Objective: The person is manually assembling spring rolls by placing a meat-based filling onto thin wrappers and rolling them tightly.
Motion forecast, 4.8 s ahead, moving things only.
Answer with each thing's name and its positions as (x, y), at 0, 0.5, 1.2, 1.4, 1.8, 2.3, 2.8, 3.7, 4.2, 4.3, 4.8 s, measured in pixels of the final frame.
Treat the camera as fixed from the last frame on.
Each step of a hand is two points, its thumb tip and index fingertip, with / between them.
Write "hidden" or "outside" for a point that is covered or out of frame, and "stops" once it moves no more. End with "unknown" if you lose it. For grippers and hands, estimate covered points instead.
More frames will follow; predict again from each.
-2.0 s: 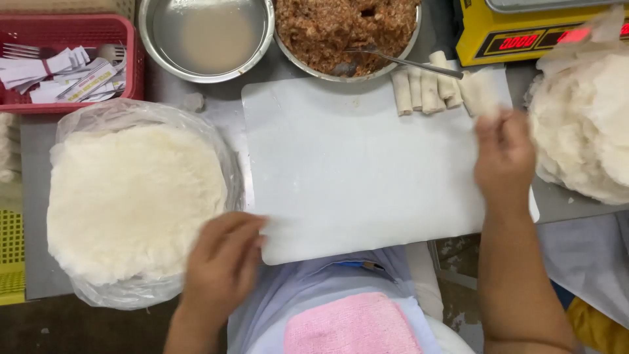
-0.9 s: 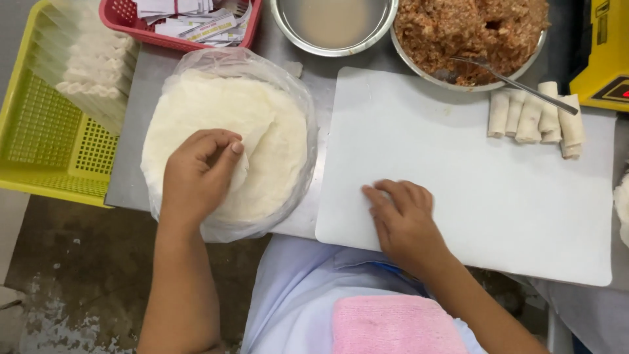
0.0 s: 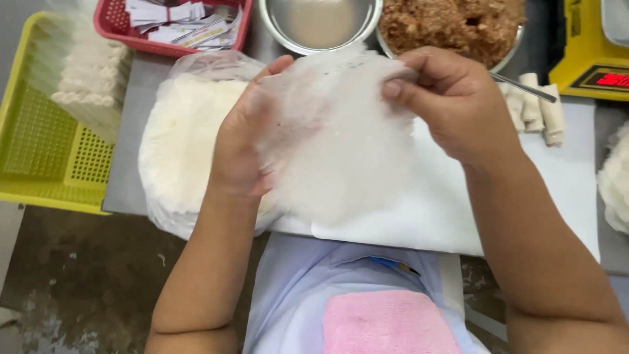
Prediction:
metal fork: (516, 85) (516, 85) (513, 63) (512, 67) (452, 189) (449, 219) (510, 68) (497, 76) stops
spring roll wrapper: (336, 136) (394, 179) (394, 179) (394, 179) (394, 179) (394, 179) (396, 174) (388, 173) (386, 167) (383, 165) (395, 166)
left hand: (267, 100)/(288, 64) (369, 229)/(385, 227) (376, 237)/(377, 237) (373, 237)/(376, 236) (375, 227)/(377, 227) (376, 231)/(375, 227) (388, 212)/(380, 212) (367, 216)/(369, 208) (361, 187)/(356, 193) (364, 207)/(363, 206) (372, 201)/(383, 192)
right hand: (387, 88)/(389, 83) (479, 189)/(457, 177) (559, 80)/(527, 58) (546, 71)/(526, 61) (485, 201)/(471, 187) (508, 238)/(473, 215) (544, 93)/(509, 54) (410, 215)/(404, 207) (414, 187)/(412, 194) (393, 198)/(385, 185) (422, 207)/(414, 187)

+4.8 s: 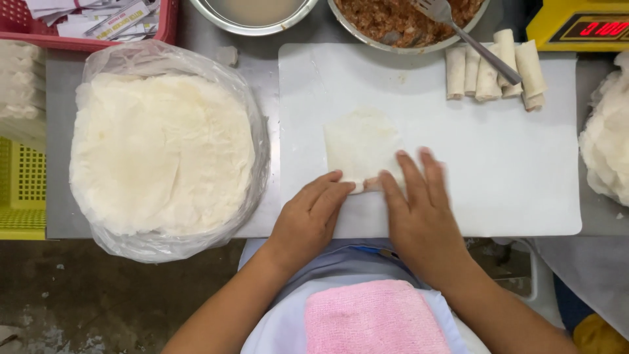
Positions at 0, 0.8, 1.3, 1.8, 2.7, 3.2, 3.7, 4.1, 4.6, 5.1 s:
spring roll wrapper: (360, 155) (357, 147) (355, 143) (352, 129) (349, 184) (350, 186) (352, 182) (353, 181) (354, 181) (355, 172)
left hand: (341, 194)/(352, 183) (348, 196)/(370, 182) (350, 160)/(349, 157) (362, 158)/(358, 150) (342, 202)/(351, 184) (336, 199)/(350, 186) (338, 199)/(351, 187) (344, 206)/(351, 189) (346, 196)/(343, 183) (341, 163)/(335, 165)
right hand: (395, 195)/(385, 175) (370, 204)/(363, 194) (369, 163)/(370, 152) (364, 126)/(370, 116) (350, 107)/(301, 62) (379, 167)/(321, 159) (418, 173)/(371, 144) (402, 194)/(380, 178) (361, 201)/(361, 183) (366, 167)/(366, 169)

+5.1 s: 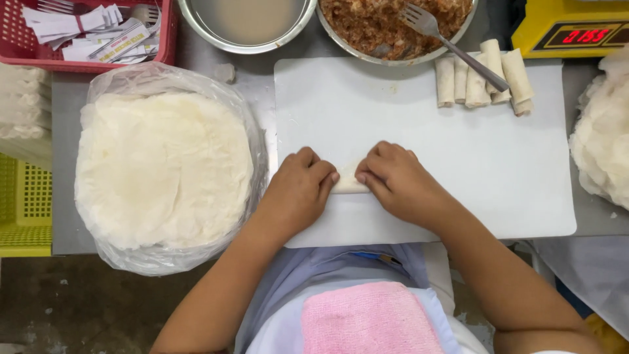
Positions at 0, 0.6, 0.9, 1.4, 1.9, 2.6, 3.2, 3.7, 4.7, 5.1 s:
metal fork: (454, 48) (454, 48) (454, 48) (454, 48) (454, 48) (454, 48) (454, 48) (454, 48) (453, 44) (445, 37)
spring roll wrapper: (349, 182) (347, 160) (343, 154) (476, 140) (538, 90) stops
spring roll wrapper: hidden hidden hidden hidden (170, 173) (258, 215) (379, 149) (409, 106) (368, 191) (368, 191)
left hand: (336, 174)/(331, 176) (334, 137)/(330, 139) (339, 160)/(340, 140) (308, 222)/(312, 197) (171, 173)/(165, 174) (133, 198)/(154, 206) (393, 230)/(381, 171) (330, 103)/(343, 98) (384, 226)/(371, 169) (324, 233)/(362, 213)
right hand: (361, 176)/(361, 178) (365, 122)/(364, 125) (351, 152)/(353, 148) (476, 155)/(491, 135) (469, 157)/(483, 129) (367, 224)/(352, 140) (419, 185)/(429, 144) (464, 110)/(463, 72) (473, 73)/(470, 45) (484, 61)/(446, 33)

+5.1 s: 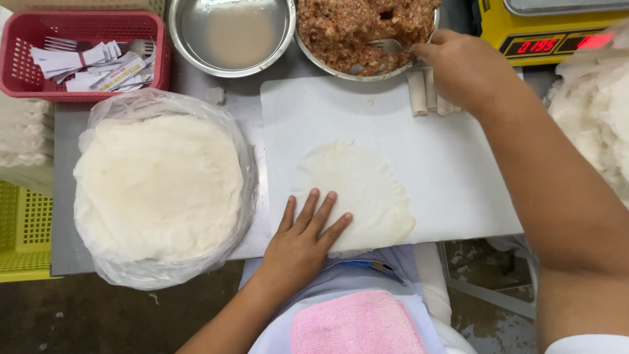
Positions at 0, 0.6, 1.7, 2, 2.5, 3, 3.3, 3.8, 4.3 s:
metal fork: (413, 51) (401, 158) (393, 197) (405, 64) (400, 62) stops
spring roll wrapper: (354, 195) (354, 195) (354, 195) (349, 184) (342, 183) (337, 178) (345, 175) (351, 176) (341, 175)
left hand: (315, 237)/(349, 215) (329, 242)/(331, 239) (334, 243)/(337, 246) (331, 208)/(329, 200) (340, 230)/(342, 220) (317, 198)/(313, 196) (315, 205)/(311, 202) (328, 213)/(337, 205) (334, 215)/(340, 200)
right hand: (450, 70)/(414, 48) (438, 160)/(425, 156) (445, 223)/(404, 194) (444, 90)/(421, 65) (352, 231)/(354, 223) (370, 182)/(365, 171) (336, 219)/(324, 199) (377, 218)/(367, 196) (352, 220)/(336, 210)

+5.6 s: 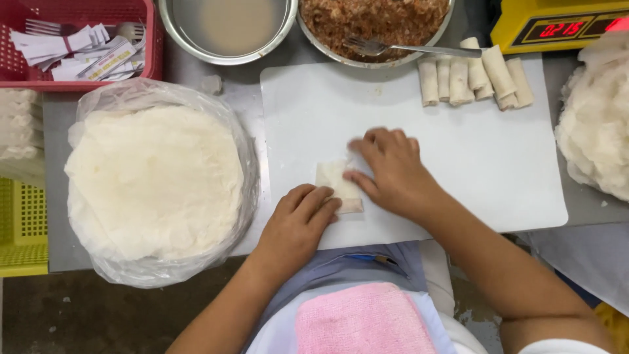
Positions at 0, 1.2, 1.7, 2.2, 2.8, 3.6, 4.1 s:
spring roll wrapper: (340, 187) (333, 198) (333, 196) (335, 197) (335, 192) (335, 165) (347, 224)
left hand: (337, 214)/(337, 200) (328, 219)/(333, 211) (331, 218)/(332, 208) (332, 216)/(329, 207) (328, 205)/(326, 194) (320, 145)/(312, 151) (334, 233)/(338, 208)
right hand: (352, 173)/(352, 146) (361, 173)/(304, 152) (390, 187)/(344, 160) (358, 218)/(342, 203) (342, 204)/(344, 196) (344, 124)/(350, 129) (353, 232)/(359, 219)

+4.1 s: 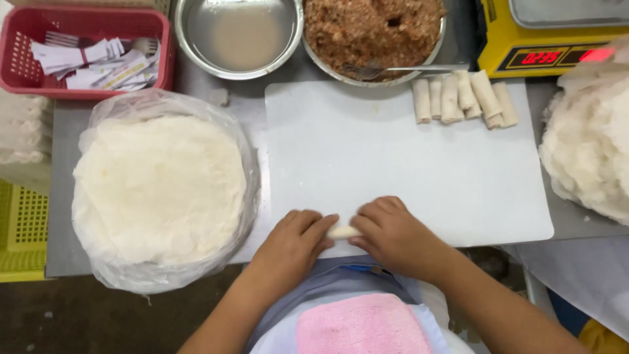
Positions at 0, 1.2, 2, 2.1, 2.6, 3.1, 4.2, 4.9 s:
metal fork: (407, 69) (407, 69) (407, 69) (407, 69) (407, 69) (407, 69) (405, 75) (381, 74)
spring roll wrapper: (343, 232) (456, 91) stops
spring roll wrapper: hidden (169, 180) (171, 201) (169, 201) (20, 177) (165, 208) (331, 186) (331, 186)
left hand: (331, 241)/(335, 217) (191, 201)/(195, 207) (138, 190)/(149, 190) (138, 188)/(152, 189) outside (39, 194)/(79, 194) (335, 190)/(308, 143) (282, 214)/(298, 182)
right hand: (349, 240)/(355, 228) (246, 221)/(240, 218) (187, 200)/(169, 180) (182, 193)/(168, 178) (209, 207)/(179, 200) (197, 190)/(168, 136) (435, 85)/(415, 66) (414, 98)/(390, 70)

